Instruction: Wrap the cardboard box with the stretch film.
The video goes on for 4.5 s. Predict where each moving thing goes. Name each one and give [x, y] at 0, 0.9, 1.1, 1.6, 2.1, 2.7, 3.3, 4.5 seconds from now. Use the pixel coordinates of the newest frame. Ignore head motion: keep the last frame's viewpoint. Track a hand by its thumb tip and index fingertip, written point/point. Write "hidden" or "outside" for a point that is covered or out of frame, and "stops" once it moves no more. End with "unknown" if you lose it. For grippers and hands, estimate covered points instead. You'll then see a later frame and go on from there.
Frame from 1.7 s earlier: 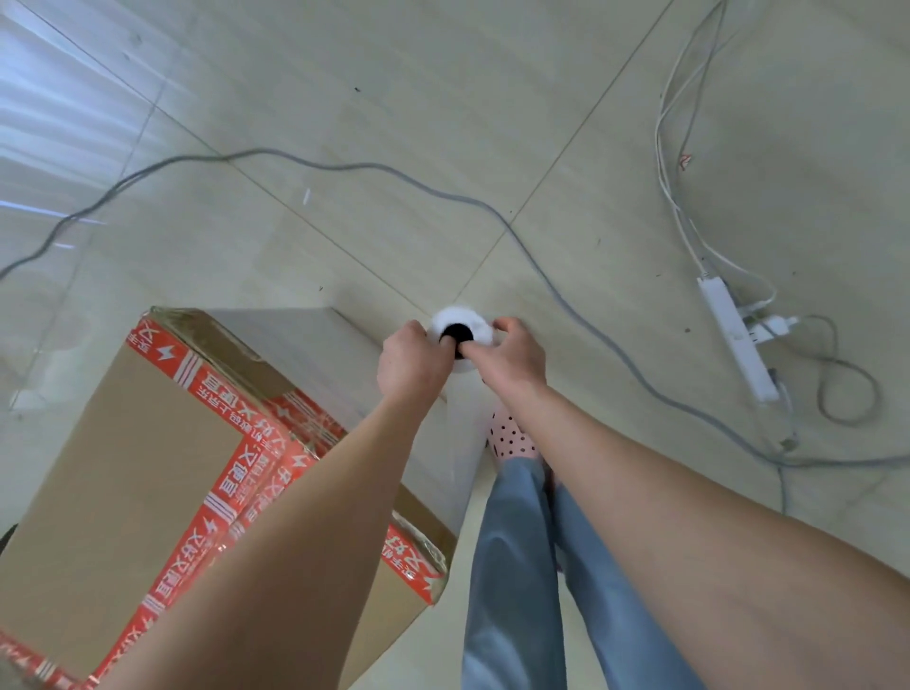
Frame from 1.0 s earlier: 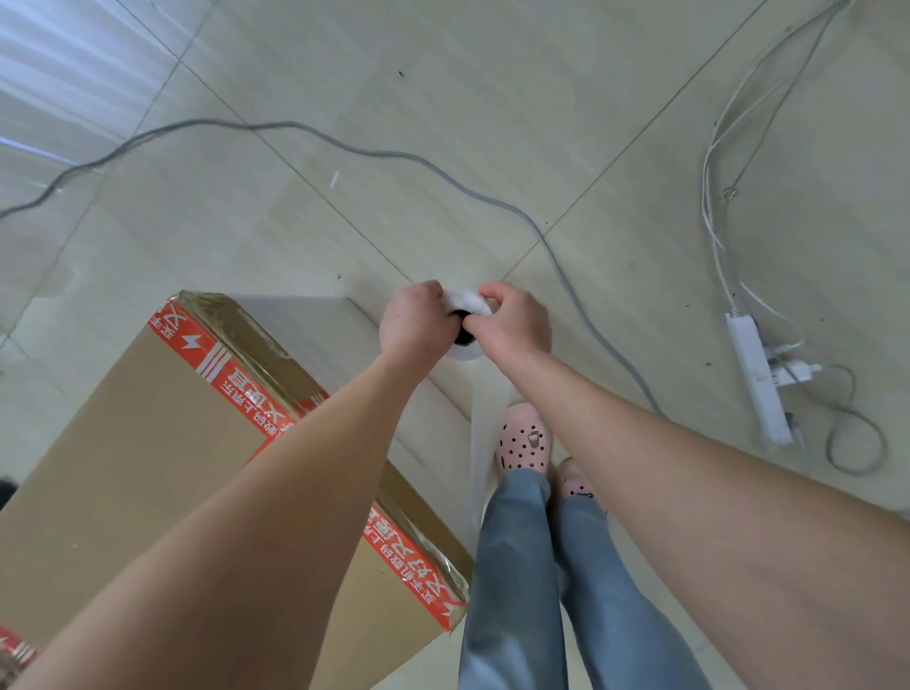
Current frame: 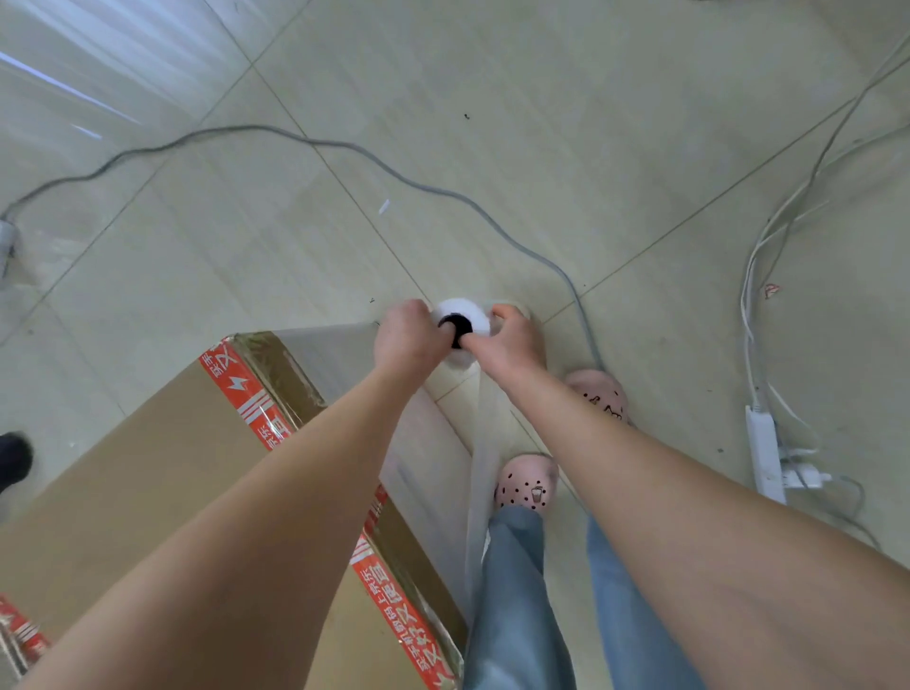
white stretch film roll: [459, 331] [389, 263] [356, 259] [361, 253] [301, 227] [243, 253] [213, 260] [163, 244]
left hand: [444, 323]/[432, 335] [372, 267]/[374, 280] [343, 263]/[344, 277] [336, 247]/[344, 233] [280, 228]/[277, 226] [227, 257]/[224, 260] [205, 262]/[199, 250] [142, 244]/[148, 236]
right hand: [466, 335]/[486, 307] [391, 261]/[402, 229] [359, 255]/[363, 241] [358, 255]/[355, 246] [286, 220]/[315, 200] [230, 244]/[257, 221] [201, 247]/[195, 254] [149, 230]/[161, 231]

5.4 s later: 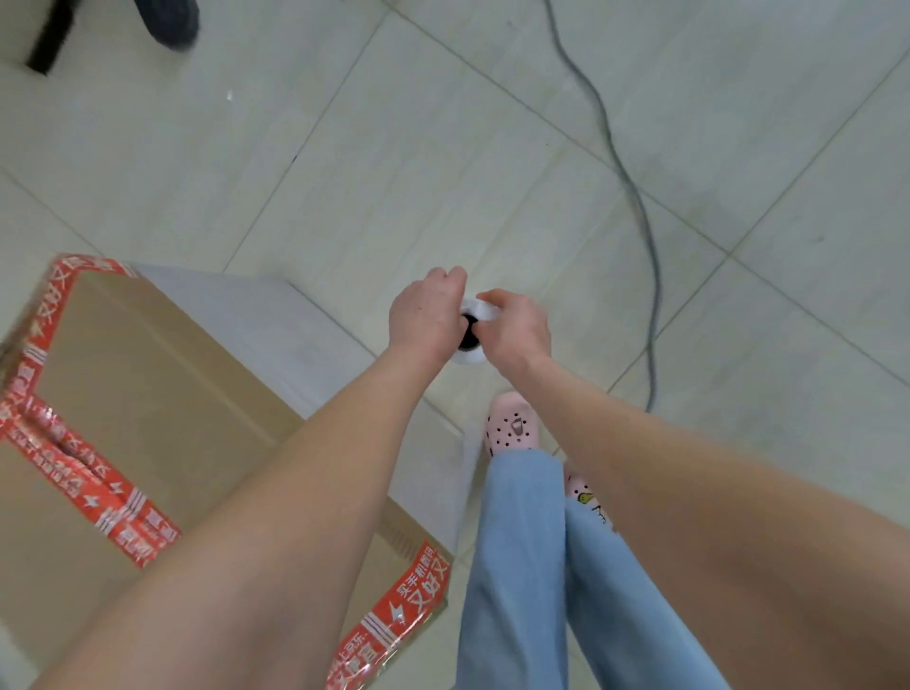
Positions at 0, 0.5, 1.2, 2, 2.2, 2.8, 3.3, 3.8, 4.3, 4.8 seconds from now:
white stretch film roll: [472, 331] [404, 274] [376, 271] [322, 248] [297, 237] [268, 234] [212, 213] [207, 206] [159, 191] [164, 196]
left hand: [447, 304]/[450, 290] [397, 279]/[382, 286] [354, 256]/[350, 256] [295, 230]/[298, 228] [278, 240]/[272, 248] [245, 217]/[245, 210] [197, 218]/[198, 234] [184, 194]/[188, 193] [152, 196]/[152, 212] [145, 208]/[157, 207]
right hand: [489, 320]/[476, 300] [418, 267]/[426, 244] [378, 252]/[378, 233] [316, 232]/[317, 218] [298, 223]/[302, 203] [267, 218]/[267, 209] [211, 202]/[222, 183] [191, 191]/[194, 181] [146, 168]/[170, 158] [139, 174]/[158, 168]

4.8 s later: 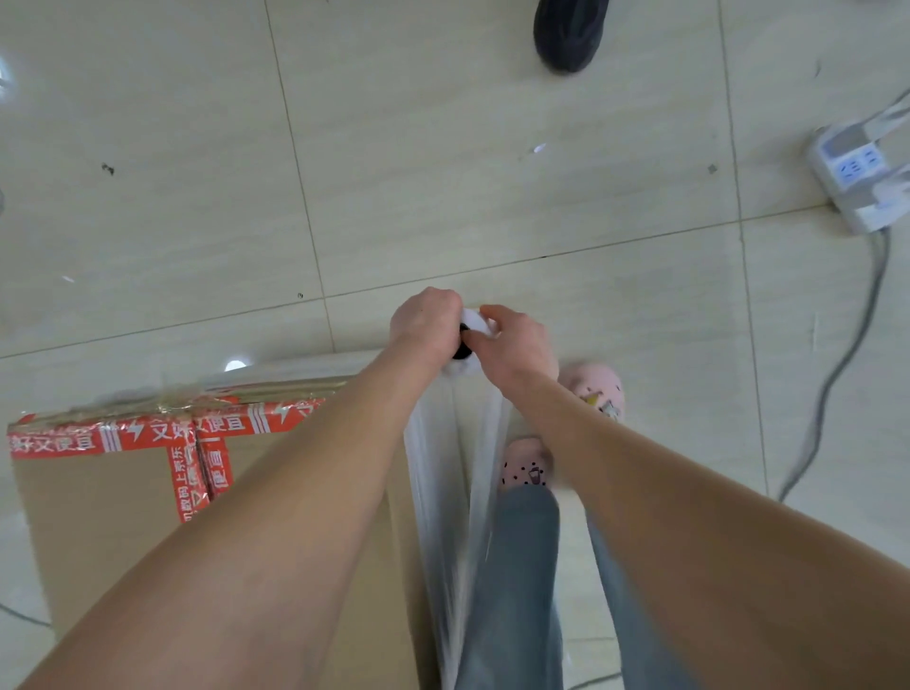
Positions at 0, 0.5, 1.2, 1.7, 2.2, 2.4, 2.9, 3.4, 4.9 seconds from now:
white stretch film roll: [468, 341] [422, 288] [362, 276] [366, 271] [355, 263] [340, 260] [330, 251] [291, 240] [205, 243]
left hand: [441, 331]/[448, 331] [392, 274]/[394, 280] [335, 266]/[335, 273] [336, 265]/[338, 269] [330, 261]/[324, 268] [328, 265]/[324, 284] [300, 237]/[298, 230] [270, 243]/[257, 230] [185, 252]/[181, 255]
right hand: [472, 325]/[481, 304] [420, 283]/[446, 263] [363, 270]/[374, 258] [360, 269]/[373, 270] [353, 246]/[363, 226] [345, 246]/[355, 226] [333, 237]/[331, 219] [288, 228]/[293, 213] [197, 218]/[193, 214]

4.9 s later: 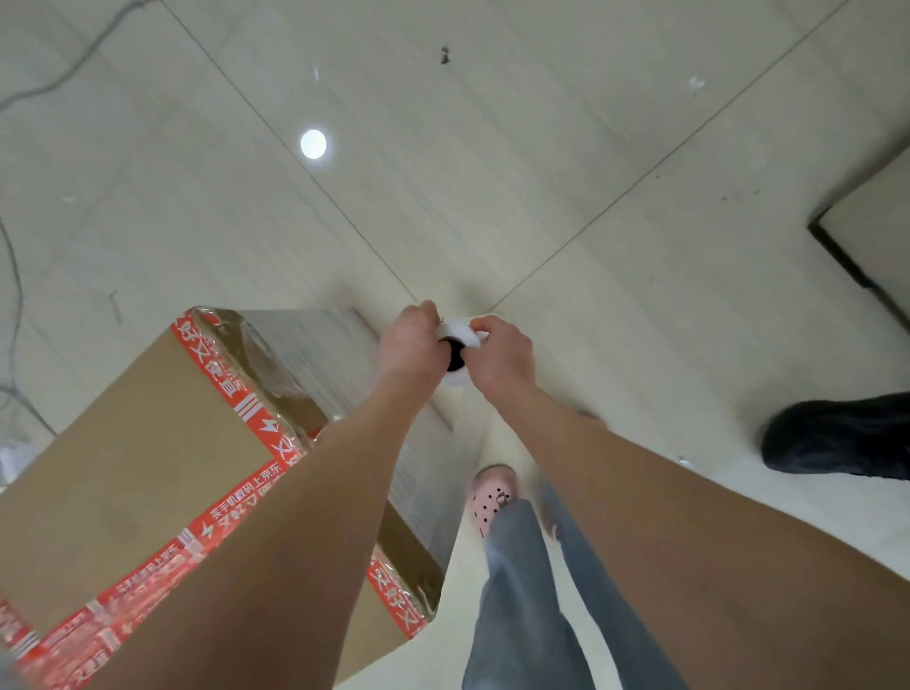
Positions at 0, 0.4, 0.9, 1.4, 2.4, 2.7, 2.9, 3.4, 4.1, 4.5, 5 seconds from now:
white stretch film roll: [455, 353] [410, 306] [383, 277] [329, 246] [250, 215] [246, 214] [231, 204] [169, 197] [117, 158] [117, 162] [134, 164]
left hand: [436, 336]/[430, 327] [405, 306]/[387, 312] [360, 264]/[357, 260] [322, 246]/[305, 253] [244, 221]/[230, 231] [227, 216]/[230, 202] [209, 205]/[211, 202] [166, 205]/[163, 218] [114, 166]/[132, 194] [109, 171]/[127, 180] [112, 167]/[128, 180]
right hand: [474, 347]/[473, 319] [421, 297]/[423, 273] [387, 260]/[389, 239] [332, 233]/[344, 218] [249, 194]/[248, 186] [232, 198]/[236, 201] [225, 187]/[223, 185] [158, 178]/[167, 168] [101, 137]/[97, 140] [108, 140]/[105, 150] [114, 146]/[114, 154]

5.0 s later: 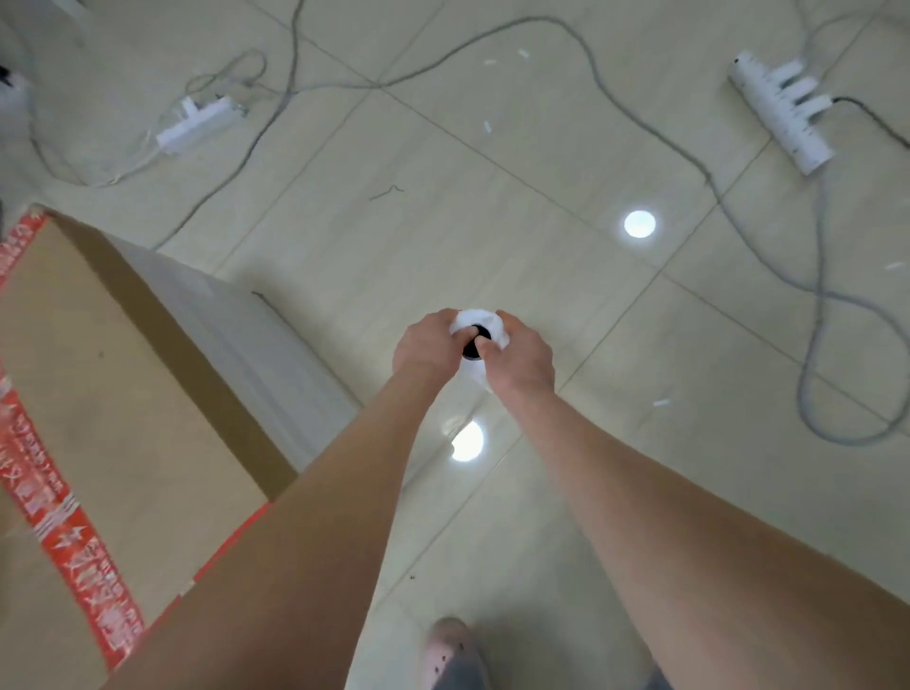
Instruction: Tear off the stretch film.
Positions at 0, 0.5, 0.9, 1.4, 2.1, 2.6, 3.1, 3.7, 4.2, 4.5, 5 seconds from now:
white stretch film roll: [476, 346] [483, 369] [485, 395] [488, 413] [502, 398] [501, 399] [502, 395] [517, 393] [533, 398] [534, 401] [537, 408]
left hand: [468, 325]/[465, 323] [449, 308]/[455, 332] [444, 312]/[455, 309] [440, 353]/[420, 312] [432, 360]/[440, 352] [469, 364]/[442, 326] [441, 358]/[445, 354] [439, 361]/[444, 355] [479, 361]/[472, 323] [506, 357]/[488, 323] [482, 352]/[482, 347]
right hand: [488, 336]/[483, 324] [480, 329]/[478, 304] [465, 318]/[463, 296] [459, 354]/[498, 298] [480, 349]/[479, 284] [465, 351]/[483, 284] [475, 350]/[480, 284] [489, 355]/[501, 301] [509, 358]/[493, 298] [496, 355]/[488, 315] [489, 351]/[488, 350]

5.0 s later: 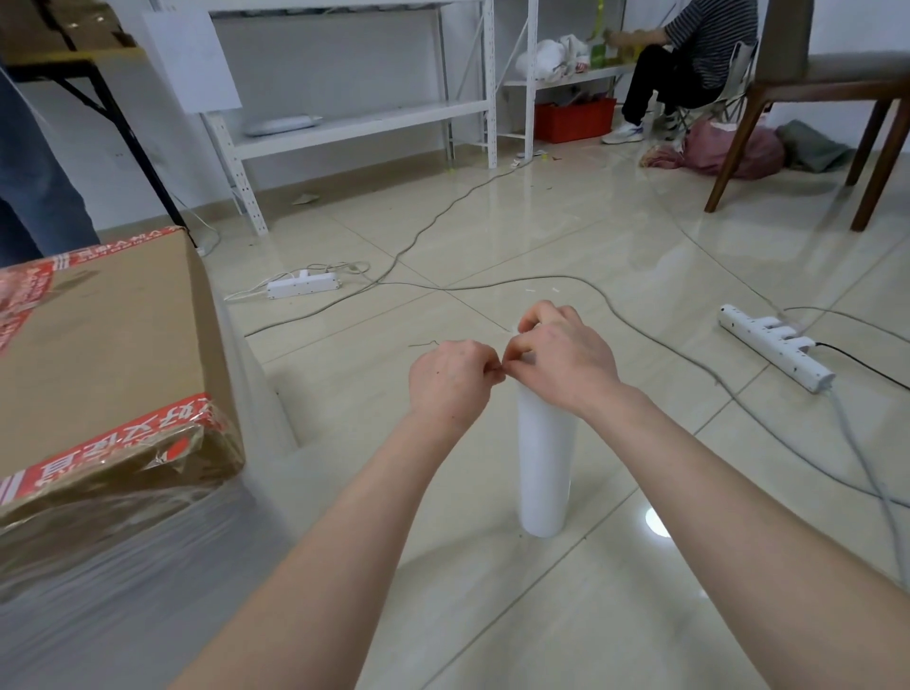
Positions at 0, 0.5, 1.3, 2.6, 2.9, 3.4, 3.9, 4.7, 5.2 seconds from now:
white stretch film roll: [546, 438] [547, 439] [547, 442] [547, 442] [547, 442] [547, 442] [547, 442] [548, 438] [561, 410]
left hand: [494, 358]/[495, 364] [507, 401]/[516, 404] [489, 396]/[492, 401] [505, 439]/[498, 441] [506, 436]/[499, 444] [494, 469]/[487, 483] [477, 479]/[451, 465] [526, 496]/[526, 459] [543, 486]/[544, 438]
right hand: [502, 353]/[501, 363] [515, 352]/[506, 358] [508, 408]/[491, 387] [517, 436]/[512, 448] [527, 445]/[520, 469] [528, 454]/[518, 474] [520, 478]/[507, 475] [538, 496]/[568, 470] [551, 469]/[570, 438]

